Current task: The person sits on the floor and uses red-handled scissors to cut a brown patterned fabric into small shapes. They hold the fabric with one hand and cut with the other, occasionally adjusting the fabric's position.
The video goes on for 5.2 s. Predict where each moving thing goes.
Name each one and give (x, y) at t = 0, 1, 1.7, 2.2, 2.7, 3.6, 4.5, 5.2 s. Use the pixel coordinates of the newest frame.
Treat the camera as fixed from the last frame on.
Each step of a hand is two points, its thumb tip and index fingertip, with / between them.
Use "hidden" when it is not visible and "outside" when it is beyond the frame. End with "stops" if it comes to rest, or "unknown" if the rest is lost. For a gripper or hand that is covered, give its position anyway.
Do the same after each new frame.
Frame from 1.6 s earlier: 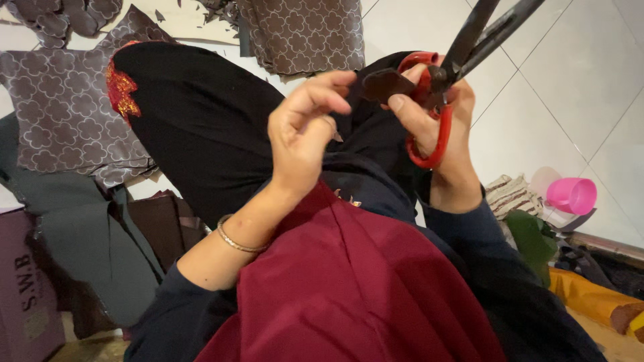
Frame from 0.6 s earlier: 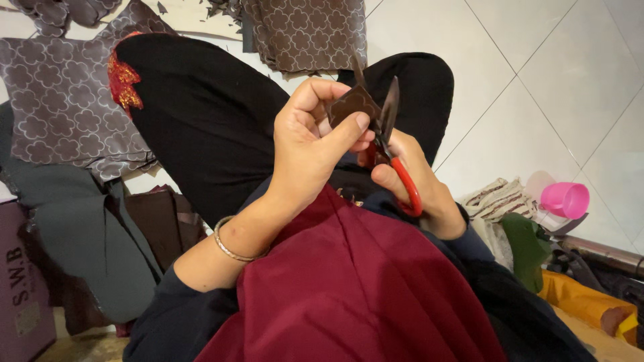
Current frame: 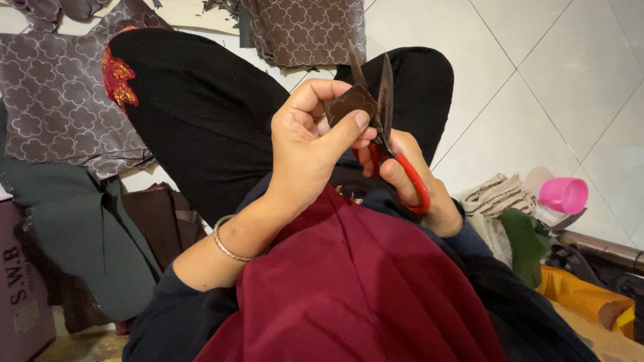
red-handled scissors: (383, 143) (385, 139) (386, 141) (386, 143) (386, 143) (402, 145) (404, 149) (417, 94)
small brown flower-shaped fabric piece: (351, 107) (355, 105) (359, 109) (358, 111) (357, 113) (355, 116) (353, 119) (376, 108)
left hand: (360, 113)/(353, 92) (361, 114)/(359, 103) (364, 118)/(362, 110) (363, 120)/(362, 110) (363, 123)/(362, 112) (361, 129)/(363, 125) (357, 134)/(359, 130) (361, 111)/(375, 117)
right hand: (395, 170)/(360, 153) (394, 173)/(363, 146) (401, 173)/(371, 160) (399, 171)/(374, 166) (399, 171)/(380, 169) (416, 176)/(389, 160) (418, 180)/(410, 173) (382, 116)/(374, 108)

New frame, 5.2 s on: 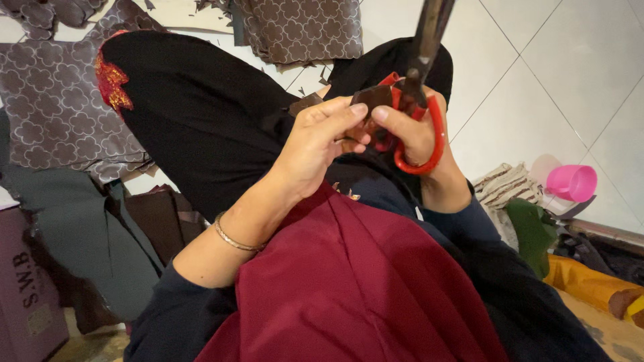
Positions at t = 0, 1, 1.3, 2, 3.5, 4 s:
red-handled scissors: (415, 85) (429, 83) (442, 67) (389, 126) (379, 143) (380, 142)
small brown flower-shaped fabric piece: (372, 102) (369, 103) (370, 112) (352, 97) (353, 106) (352, 105)
left hand: (357, 106)/(372, 112) (353, 101)/(354, 85) (364, 131)/(368, 81) (358, 107)/(354, 83) (360, 111)/(354, 91) (360, 109)/(354, 90)
right hand: (380, 110)/(371, 102) (389, 110)/(381, 97) (387, 100)/(388, 79) (392, 162)/(362, 131) (401, 178)/(362, 161) (407, 171)/(373, 169)

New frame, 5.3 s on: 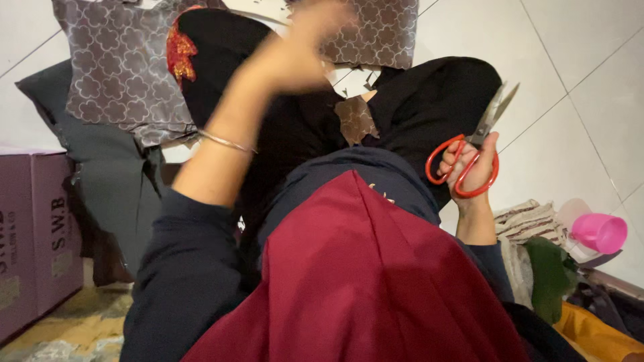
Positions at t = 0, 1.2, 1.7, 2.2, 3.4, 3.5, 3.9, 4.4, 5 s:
red-handled scissors: (477, 141) (476, 120) (421, 137) (416, 140) (416, 141) (416, 140) (476, 111) (476, 112) (406, 149)
brown fabric piece with several flower outlines: (355, 119) (408, 99) (376, 74) (382, 86) (380, 95) (380, 93) (392, 125) (400, 85) (362, 48)
left hand: (338, 82)/(356, 28) (408, 129)/(409, 97) (380, 105)/(388, 101) (390, 121)/(397, 117) (391, 126)/(403, 129) (386, 125)/(396, 123) (366, 141)/(385, 126) (403, 108)/(404, 109) (382, 92)/(381, 79)
right hand: (500, 136)/(455, 152) (424, 137)/(427, 112) (416, 170)/(393, 126) (423, 175)/(386, 137) (430, 175)/(394, 165) (431, 172)/(395, 162) (437, 136)/(419, 115) (429, 129)/(423, 116) (399, 177)/(386, 160)

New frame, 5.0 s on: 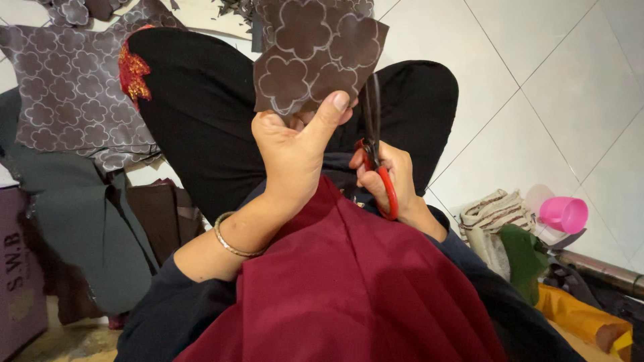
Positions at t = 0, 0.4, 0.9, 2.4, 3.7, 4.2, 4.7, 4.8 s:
red-handled scissors: (372, 151) (370, 153) (368, 154) (368, 164) (375, 156) (376, 153) (384, 149) (386, 149)
brown fabric piece with several flower outlines: (317, 57) (315, 62) (322, 71) (325, 88) (333, 87) (335, 84) (339, 75) (342, 72)
left hand: (339, 98)/(336, 86) (339, 100)/(336, 89) (346, 106)/(340, 105) (358, 124)/(348, 139) (361, 110)/(357, 118) (363, 110)/(357, 119) (367, 109)/(357, 116) (368, 110)/(358, 108)
right hand: (367, 179)/(356, 163) (364, 181)/(355, 170) (367, 181)/(354, 171) (377, 194)/(350, 183) (381, 190)/(358, 171) (384, 187)/(358, 167) (391, 183)/(371, 168) (395, 182)/(369, 162)

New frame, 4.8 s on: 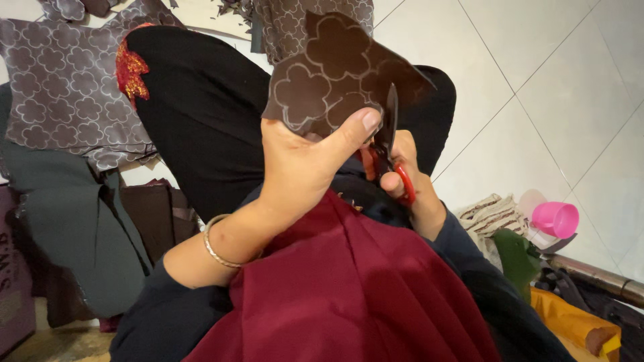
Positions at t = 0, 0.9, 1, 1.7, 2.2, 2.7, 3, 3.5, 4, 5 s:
red-handled scissors: (384, 153) (385, 161) (385, 172) (401, 172) (404, 177) (392, 174) (402, 172) (402, 174) (412, 175) (408, 177)
brown fabric piece with several flower outlines: (344, 76) (358, 48) (333, 40) (338, 45) (341, 50) (341, 53) (344, 58) (344, 58) (346, 64) (346, 66)
left hand: (370, 114)/(360, 113) (360, 92)/(345, 45) (341, 74)/(326, 40) (348, 81)/(337, 55) (351, 91)/(337, 51) (354, 92)/(336, 59) (353, 95)/(341, 63) (349, 96)/(336, 63) (354, 115)/(337, 53) (340, 117)/(319, 35)
right hand: (394, 187)/(367, 166) (406, 190)/(366, 150) (407, 193)/(366, 167) (423, 196)/(388, 195) (426, 199)/(392, 203) (411, 194)/(369, 188) (436, 193)/(389, 209) (423, 198)/(387, 197) (418, 211)/(398, 188) (411, 215)/(400, 191)

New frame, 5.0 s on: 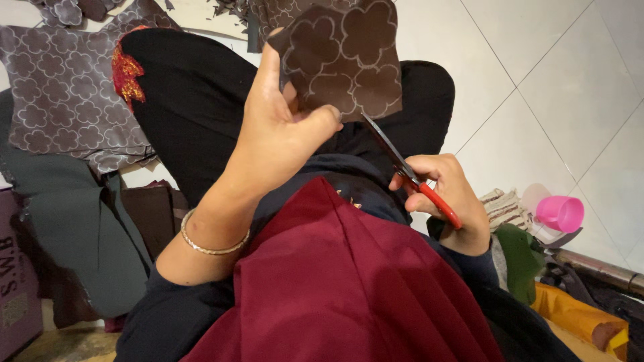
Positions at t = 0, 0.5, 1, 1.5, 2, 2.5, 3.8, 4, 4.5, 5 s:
red-handled scissors: (408, 173) (401, 174) (396, 165) (393, 151) (381, 154) (383, 152) (379, 152) (375, 153) (362, 170) (367, 169)
brown fabric piece with several flower outlines: (340, 62) (337, 43) (307, 16) (284, 5) (288, 9) (297, 17) (292, 20) (293, 22) (298, 83) (309, 79)
left hand: (335, 114)/(312, 32) (330, 82)/(265, 15) (320, 80)/(310, 28) (309, 73)/outside (312, 82)/(285, 15) (316, 92)/(292, 24) (314, 92)/(287, 17) (314, 94)/(288, 22) (313, 124)/(300, 70) (321, 123)/(311, 70)
right hand: (411, 211)/(400, 188) (402, 207)/(391, 186) (398, 197)/(389, 182) (387, 176)/(383, 170) (375, 189)/(374, 164) (375, 187)/(376, 165) (375, 182)/(386, 171) (373, 182)/(379, 170) (356, 185)/(366, 190) (362, 188)/(374, 190)

